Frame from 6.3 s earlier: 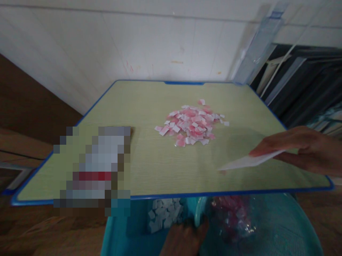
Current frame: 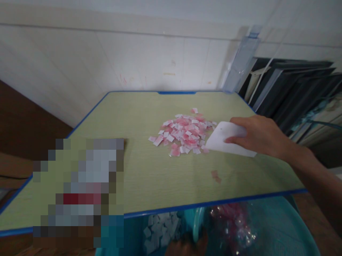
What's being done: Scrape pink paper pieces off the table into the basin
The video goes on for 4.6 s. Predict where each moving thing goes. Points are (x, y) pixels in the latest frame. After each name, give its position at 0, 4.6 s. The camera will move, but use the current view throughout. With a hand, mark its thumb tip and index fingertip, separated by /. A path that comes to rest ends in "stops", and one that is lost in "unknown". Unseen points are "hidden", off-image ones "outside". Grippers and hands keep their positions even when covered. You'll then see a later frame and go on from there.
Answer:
white scraper card: (229, 139) (192, 152)
right hand: (228, 137)/(231, 131) (201, 149)/(203, 149)

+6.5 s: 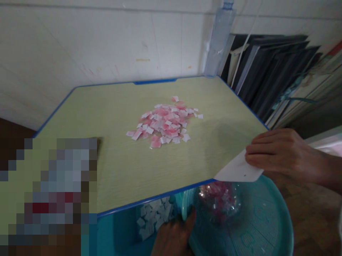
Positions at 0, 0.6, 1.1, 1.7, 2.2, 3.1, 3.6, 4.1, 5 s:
white scraper card: hidden (232, 157) (231, 152) (210, 131) (202, 142) (193, 133) (199, 138) (196, 154) (194, 141)
small bunch of white paper pieces: hidden hidden hidden (187, 146) (187, 161) (185, 158) (183, 159) (177, 163) (172, 163)
left hand: (180, 246)/(194, 210) (180, 244)/(194, 210) (180, 245)/(196, 210) (184, 238)/(196, 212) (184, 232)/(196, 211) unknown

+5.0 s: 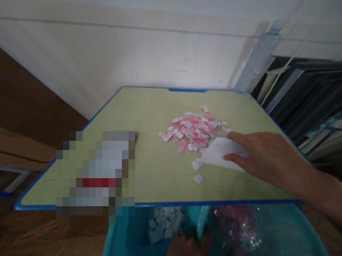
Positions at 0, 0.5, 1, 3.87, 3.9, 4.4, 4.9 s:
white scraper card: (222, 153) (222, 152) (223, 154) (194, 147) (194, 148) (233, 151) (221, 177)
small bunch of pink paper pieces: hidden hidden hidden hidden hidden (199, 165) (208, 176)
right hand: (230, 152)/(230, 144) (230, 149)/(229, 141) (225, 151)/(223, 141) (207, 144)/(209, 145) (206, 145)/(208, 146) (242, 148)/(240, 150) (235, 171)/(236, 177)

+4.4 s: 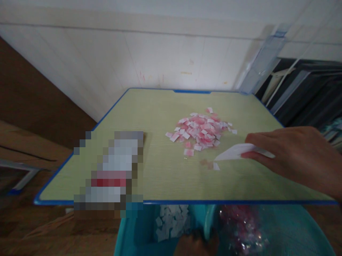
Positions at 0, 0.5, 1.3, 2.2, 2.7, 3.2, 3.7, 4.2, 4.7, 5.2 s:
white scraper card: (239, 151) (228, 177) (203, 176) (228, 149) (223, 157) (212, 156) (218, 154) (229, 162) (225, 153) (219, 159)
small bunch of pink paper pieces: (207, 164) (218, 176) stops
small white paper square: (189, 152) (189, 152) (189, 152) (189, 152) (189, 152) (194, 160) (194, 161) (208, 170) (200, 164) (200, 166)
right hand: (249, 149)/(246, 151) (242, 171)/(243, 177) (214, 175)/(215, 173) (234, 147)/(236, 146) (231, 154)/(235, 157) (223, 151)/(227, 156) (231, 149)/(235, 154) (242, 155)/(244, 161) (234, 152)/(237, 155) (234, 157)/(238, 163)

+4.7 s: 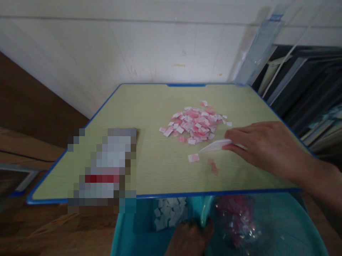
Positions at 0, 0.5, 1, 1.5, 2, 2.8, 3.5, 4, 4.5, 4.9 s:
white scraper card: (218, 146) (212, 152) (220, 154) (222, 158) (230, 157) (228, 164) (224, 161) (233, 151) (224, 165) (238, 178)
small bunch of pink paper pieces: (213, 167) (213, 167) (213, 167) (213, 167) (213, 167) (213, 167) (213, 167) (213, 167) (213, 167) (228, 180)
small white paper square: (193, 158) (194, 160) (199, 158) (200, 163) (200, 160) (201, 160) (202, 163) stops
left hand: (194, 243)/(210, 222) (195, 243)/(211, 223) (194, 243)/(211, 222) (194, 243)/(211, 224) (196, 245)/(212, 217) outside/(208, 233) outside/(211, 236) outside/(210, 239) outside/(205, 228) outside/(206, 228)
right hand: (227, 144)/(230, 147) (227, 149)/(231, 155) (232, 150)/(234, 153) (236, 152)/(237, 157) (239, 159)/(245, 160) (240, 165)/(246, 166) (238, 160)/(241, 161) (241, 151)/(242, 149) (236, 159)/(239, 160) (249, 170)/(252, 172)

